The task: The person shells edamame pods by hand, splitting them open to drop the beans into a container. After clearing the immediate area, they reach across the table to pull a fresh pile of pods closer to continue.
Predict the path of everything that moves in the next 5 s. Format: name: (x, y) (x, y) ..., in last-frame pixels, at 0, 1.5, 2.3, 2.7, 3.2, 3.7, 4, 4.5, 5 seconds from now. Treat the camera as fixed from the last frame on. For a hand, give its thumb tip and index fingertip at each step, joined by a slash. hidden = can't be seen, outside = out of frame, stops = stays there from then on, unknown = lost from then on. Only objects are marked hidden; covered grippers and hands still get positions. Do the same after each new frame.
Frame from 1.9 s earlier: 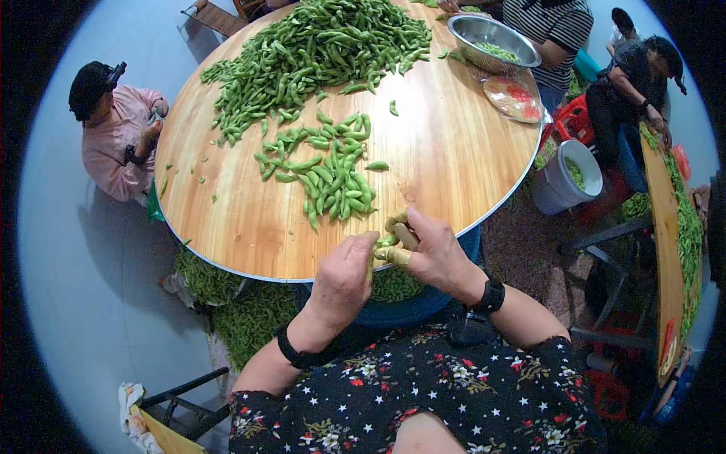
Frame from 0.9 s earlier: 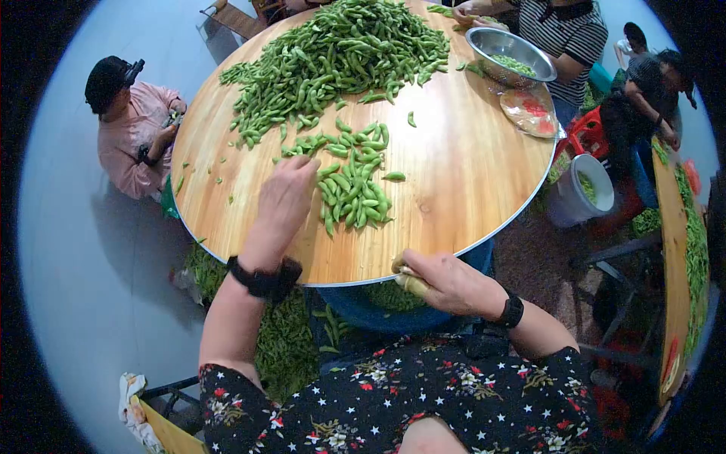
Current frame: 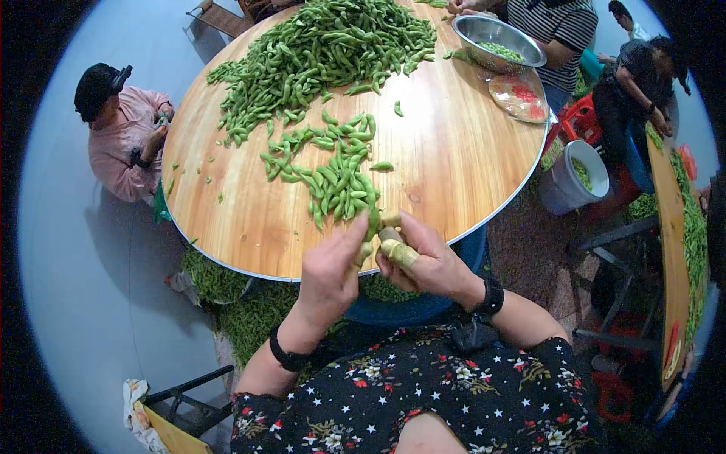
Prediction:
small wooden-handled knife: (391, 239) (406, 236) (417, 277) (420, 269) (404, 280) (424, 244) (416, 242) (410, 248) (411, 268)
green edamame pod: (372, 222) (391, 244) (408, 282) (409, 282) hidden hidden hidden hidden hidden
green edamame pod: hidden hidden hidden hidden hidden (389, 198) (390, 213) (384, 218) (376, 241)
left hand: (363, 244)/(366, 212) (371, 272)/(386, 240) (404, 288)/(413, 277) (402, 286)/(411, 267) (318, 296)/(319, 275) (371, 211)/(376, 201) (376, 234)/(386, 201) (367, 246)/(381, 204) (360, 256)/(377, 231)
right hand: (385, 243)/(373, 231) (396, 246)/(400, 227) (418, 291)/(419, 276) (422, 280)/(422, 267) (406, 288)/(407, 278) (415, 239)/(409, 236) (404, 227)/(391, 213) (396, 238)/(380, 221) (396, 245)/(378, 241)

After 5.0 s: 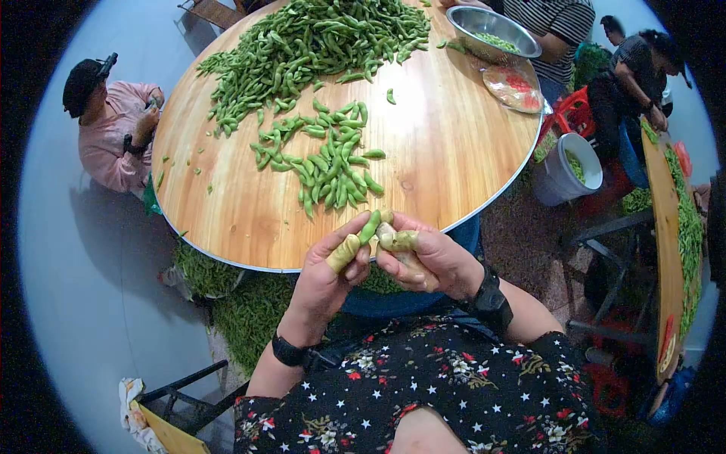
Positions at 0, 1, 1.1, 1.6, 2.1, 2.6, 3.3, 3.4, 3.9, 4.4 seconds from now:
small wooden-handled knife: (404, 257) (399, 243) (393, 246) (394, 273) (396, 277) (405, 249) (390, 228) (390, 232) (399, 243) (407, 253)
green edamame pod: (369, 228) (385, 248) (385, 257) hidden hidden hidden hidden hidden hidden hidden
green edamame pod: hidden hidden hidden hidden hidden hidden (367, 226) (368, 231) (367, 247) (383, 243)
left hand: (352, 244)/(370, 218) (376, 262)/(380, 245) (379, 266)/(383, 249) (390, 282)/(400, 263) (290, 307)/(302, 287) (314, 110)/(321, 106) (354, 235)/(356, 225) (358, 241)/(358, 232) (353, 266)/(361, 251) (368, 258)/(375, 239)
right hand: (388, 233)/(370, 229) (388, 257)/(393, 240) (388, 256)/(394, 245) (396, 286)/(396, 275) (405, 279)/(404, 272) (398, 246)/(396, 246) (387, 236)/(382, 218) (390, 239)/(386, 223) (397, 259)/(388, 245) (391, 242)/(389, 251)

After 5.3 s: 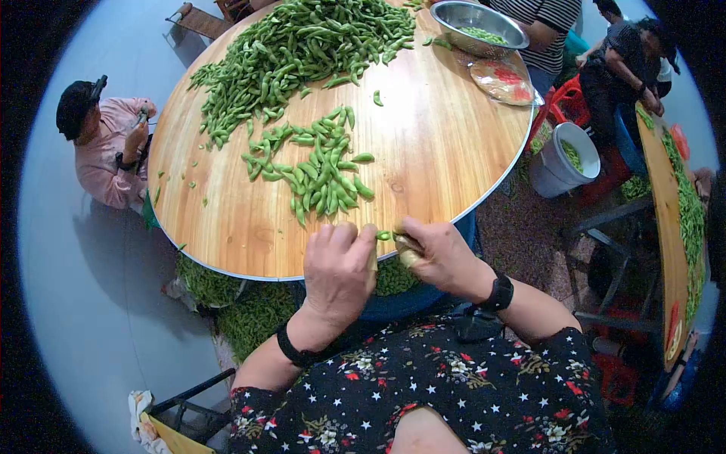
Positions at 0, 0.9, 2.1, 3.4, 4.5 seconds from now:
small wooden-handled knife: (407, 243) (406, 254) (395, 257) (399, 178) (385, 227)
green edamame pod: (382, 236) (361, 243) (372, 247) hidden hidden
left hand: (364, 248)/(371, 230) (365, 249)/(368, 237) (364, 262)/(365, 243) (331, 117)/(329, 114) (356, 233)/(355, 212)
right hand: (400, 247)/(403, 237) (396, 256)/(394, 240) (382, 250)/(379, 259) (387, 179)/(378, 166) (382, 238)/(384, 222)

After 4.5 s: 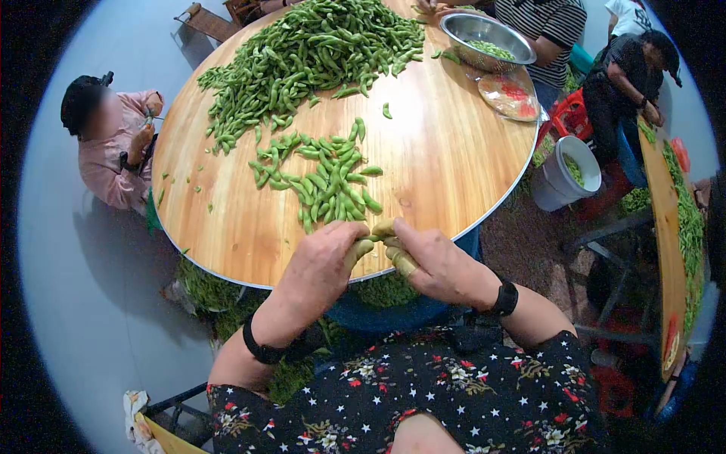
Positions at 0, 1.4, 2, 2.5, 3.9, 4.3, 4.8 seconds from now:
small wooden-handled knife: (394, 242) (414, 284) (411, 252) (405, 260) (410, 250) (398, 242) (414, 266)
green edamame pod: (372, 238) (378, 253) (377, 259) (389, 271) hidden hidden hidden
green edamame pod: hidden hidden hidden hidden hidden (368, 211) (387, 236)
left hand: (365, 247)/(366, 226) (377, 270)/(372, 243) (365, 266)/(369, 257) (377, 282)/(379, 265) (279, 109)/(281, 102) (355, 226)/(360, 205) (379, 249)/(382, 217)
right hand: (391, 252)/(393, 237) (390, 251)/(379, 256) (388, 264)/(399, 257) (385, 279)/(399, 261) (401, 253)/(389, 247) (389, 233)/(371, 238) (402, 247)/(383, 243)

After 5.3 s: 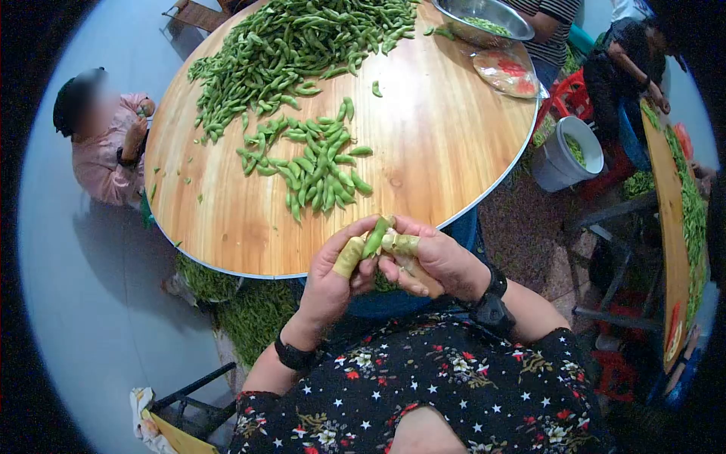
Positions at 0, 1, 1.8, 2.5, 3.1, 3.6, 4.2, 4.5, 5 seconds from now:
small wooden-handled knife: (414, 269) (414, 231) (426, 233) (436, 235) (441, 242) (426, 236) (409, 228) (408, 230) (397, 194)
green edamame pod: (375, 237) (382, 241) (405, 254) (402, 250) (407, 256) (385, 245) (388, 249) hidden hidden
small heap of edamame pods: (313, 161) (313, 161) (313, 161) (313, 161) (313, 161) (313, 161) (313, 161) (313, 161) (296, 150)
left hand: (352, 241)/(376, 226) (373, 252)/(379, 235) (399, 258)/(412, 251) (399, 257)/(404, 241) (399, 269)/(414, 240) (376, 260)/(379, 246) (374, 258)/(373, 247) (365, 255)/(361, 247) (308, 215)/(314, 193)
right hand: (388, 235)/(376, 240) (395, 240)/(392, 230) (425, 270)/(424, 259) (418, 250)/(417, 242) (425, 253)/(422, 240) (398, 256)/(395, 238) (388, 240)/(382, 242) (390, 239)/(382, 233) (348, 187)/(327, 174)

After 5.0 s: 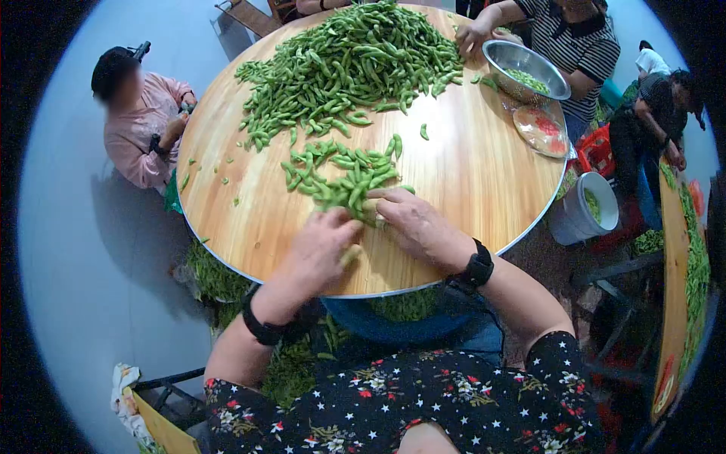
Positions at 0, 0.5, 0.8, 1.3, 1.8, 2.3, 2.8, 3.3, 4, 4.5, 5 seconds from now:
small wooden-handled knife: (437, 236) (431, 204) (433, 230) (422, 267) (425, 270) (435, 300) (436, 299) (426, 266) (407, 260) (437, 254) (453, 294)
green edamame pod: hidden hidden (385, 178) (399, 242) (407, 250) (408, 270) (413, 274) (409, 261) (397, 267) (400, 266) (428, 268)
left hand: (350, 242)/(359, 223) (360, 125)/(361, 125) (383, 164)/(389, 162) (388, 260)/(396, 230) (392, 270)/(402, 235) (394, 289)/(403, 258) (403, 294)/(409, 266) (405, 269)/(403, 266) (388, 279)/(391, 260) (381, 276)/(386, 271) (412, 285)/(414, 280)
right hand: (391, 222)/(374, 207) (421, 208)/(415, 198) (427, 221)/(408, 216) (415, 257)/(404, 254) (417, 261)/(408, 249) (420, 272)/(408, 275) (424, 271)/(411, 273) (411, 263)/(407, 268) (397, 271)/(399, 258) (428, 263)/(423, 252) (438, 260)/(431, 277)

